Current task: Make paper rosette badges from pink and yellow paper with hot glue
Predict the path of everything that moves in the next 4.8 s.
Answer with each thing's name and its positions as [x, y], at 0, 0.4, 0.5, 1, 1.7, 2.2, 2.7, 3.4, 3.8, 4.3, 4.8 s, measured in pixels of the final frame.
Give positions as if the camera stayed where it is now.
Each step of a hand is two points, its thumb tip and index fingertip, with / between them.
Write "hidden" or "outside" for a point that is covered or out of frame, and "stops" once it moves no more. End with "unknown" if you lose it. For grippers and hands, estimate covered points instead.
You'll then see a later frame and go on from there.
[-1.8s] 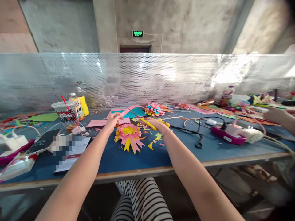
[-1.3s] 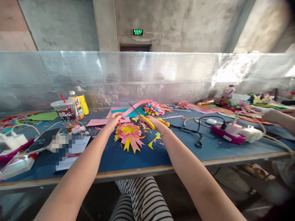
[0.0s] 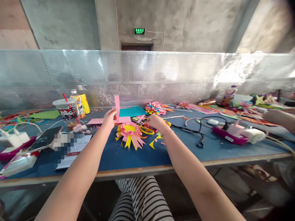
pink paper strip: [117, 107] [119, 112] [118, 111] [121, 112] [128, 120] [129, 120] [129, 119] [127, 117] [126, 114] [127, 114] [128, 112]
yellow hot glue gun: [166, 123] [159, 120] [158, 118] [156, 107] [148, 105] [148, 106] [148, 106] [149, 111] [160, 120] [167, 123] [167, 123]
left hand: [118, 110]/[117, 110] [119, 113]/[118, 111] [119, 113]/[118, 110] [122, 113]/[121, 113] [129, 117]/[128, 120] [130, 117]/[128, 120] [129, 117]/[128, 120] [128, 115]/[127, 117] [127, 114]/[124, 114] [128, 114]/[126, 113] [129, 114]/[126, 114]
right hand: [146, 122]/[148, 124] [161, 124]/[163, 121] unknown

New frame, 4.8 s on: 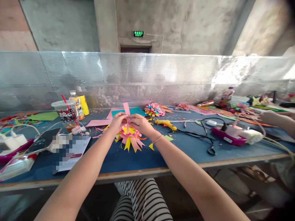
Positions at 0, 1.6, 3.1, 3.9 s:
pink paper strip: [127, 114] [132, 117] [136, 120] [137, 120]
right hand: [131, 123]/[127, 123] [133, 116]/[134, 119] [135, 115]/[138, 115] [136, 116]/[138, 116]

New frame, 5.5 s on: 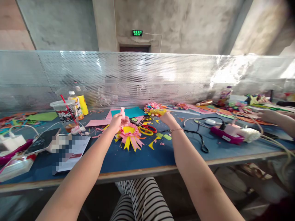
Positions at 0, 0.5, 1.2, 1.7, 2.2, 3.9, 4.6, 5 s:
pink paper strip: [123, 114] [129, 115] [129, 116] [129, 116] [125, 114] hidden [141, 115] [140, 115]
yellow hot glue gun: [159, 112] [147, 105] [144, 107] [143, 108] hidden [167, 125] stops
pink and yellow paper rosette: [129, 132] [129, 132] [129, 132] [129, 132] [129, 132] [126, 128] [129, 118] [129, 118]
left hand: [124, 116]/[125, 114] [129, 115]/[132, 118] [130, 116]/[131, 120] [130, 115]/[131, 118] [126, 115]/[126, 114] [123, 123]/[120, 118] [125, 115]/[122, 105] [125, 118]/[122, 105]
right hand: [158, 116]/[157, 112] [147, 111]/[151, 108] [146, 112]/[148, 111] [146, 113]/[148, 111] unknown

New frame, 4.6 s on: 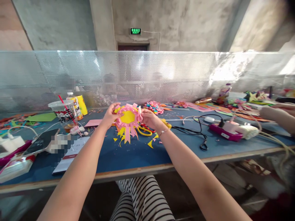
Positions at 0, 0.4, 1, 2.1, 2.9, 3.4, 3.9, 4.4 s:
pink paper strip: [140, 114] [139, 114] [149, 106] [141, 118] [141, 114] [139, 113] [139, 112] hidden
left hand: [124, 114]/[120, 104] [123, 117]/[121, 104] [123, 115]/[121, 104] [127, 120]/[132, 114] [128, 118]/[129, 110] [129, 117]/[127, 110] [129, 117]/[128, 110] [125, 116]/[128, 116]
right hand: [141, 114]/[140, 113] [140, 114]/[141, 114] [150, 106]/[148, 106] [142, 118]/[139, 118] [142, 115]/[139, 111] [139, 110]/[137, 108] [139, 111]/[137, 109] [137, 120]/[134, 114]

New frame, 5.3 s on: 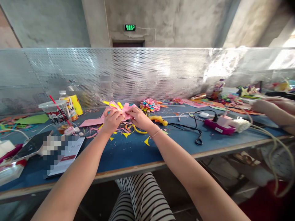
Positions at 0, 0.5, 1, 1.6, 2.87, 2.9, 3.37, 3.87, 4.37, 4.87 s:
pink and yellow paper rosette: [123, 112] [126, 108] [122, 103] [123, 109] [125, 110] [125, 109] [115, 109] [101, 112] [101, 107] [116, 117]
left hand: [122, 116]/[124, 118] [118, 110]/[118, 111] [119, 106]/[115, 103] [114, 105]/[113, 104] [123, 111]/[118, 110] [122, 111]/[117, 110] [112, 110]/[108, 110] [101, 113]/[96, 114] [99, 108]/[94, 108] [112, 112]/[114, 111]
right hand: [131, 117]/[123, 114] [134, 110]/[136, 97] [132, 109]/[134, 103] [133, 112]/[136, 111] [134, 110]/[133, 111] [134, 110]/[133, 111] [138, 107]/[137, 107] [150, 98]/[151, 99] [161, 96]/[158, 97] [141, 115]/[139, 114]

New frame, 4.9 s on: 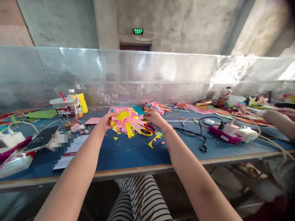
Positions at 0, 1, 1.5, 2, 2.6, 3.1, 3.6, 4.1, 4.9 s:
yellow-handled scissors: [144, 131] [144, 131] [143, 129] [141, 128] [145, 114] [139, 119] [136, 126] [135, 126] hidden
pink and yellow paper rosette: [123, 118] [126, 134] stops
pink paper sheet: [94, 121] [94, 121] [105, 121] [112, 117] [119, 106] [103, 111] [106, 120] stops
left hand: [118, 113]/[120, 112] [130, 118]/[130, 115] [118, 125]/[117, 123] [114, 118]/[114, 118] [111, 109]/[113, 106] [104, 114]/[103, 109] [120, 115]/[121, 117] [122, 116]/[123, 117] [124, 130]/[122, 128]
right hand: [146, 117]/[144, 116] [143, 109]/[135, 112] [144, 130]/[144, 127] [142, 129]/[144, 122] [145, 117]/[146, 112] [139, 122]/[141, 119] [137, 126]/[135, 123] [136, 128]/[133, 126] unknown

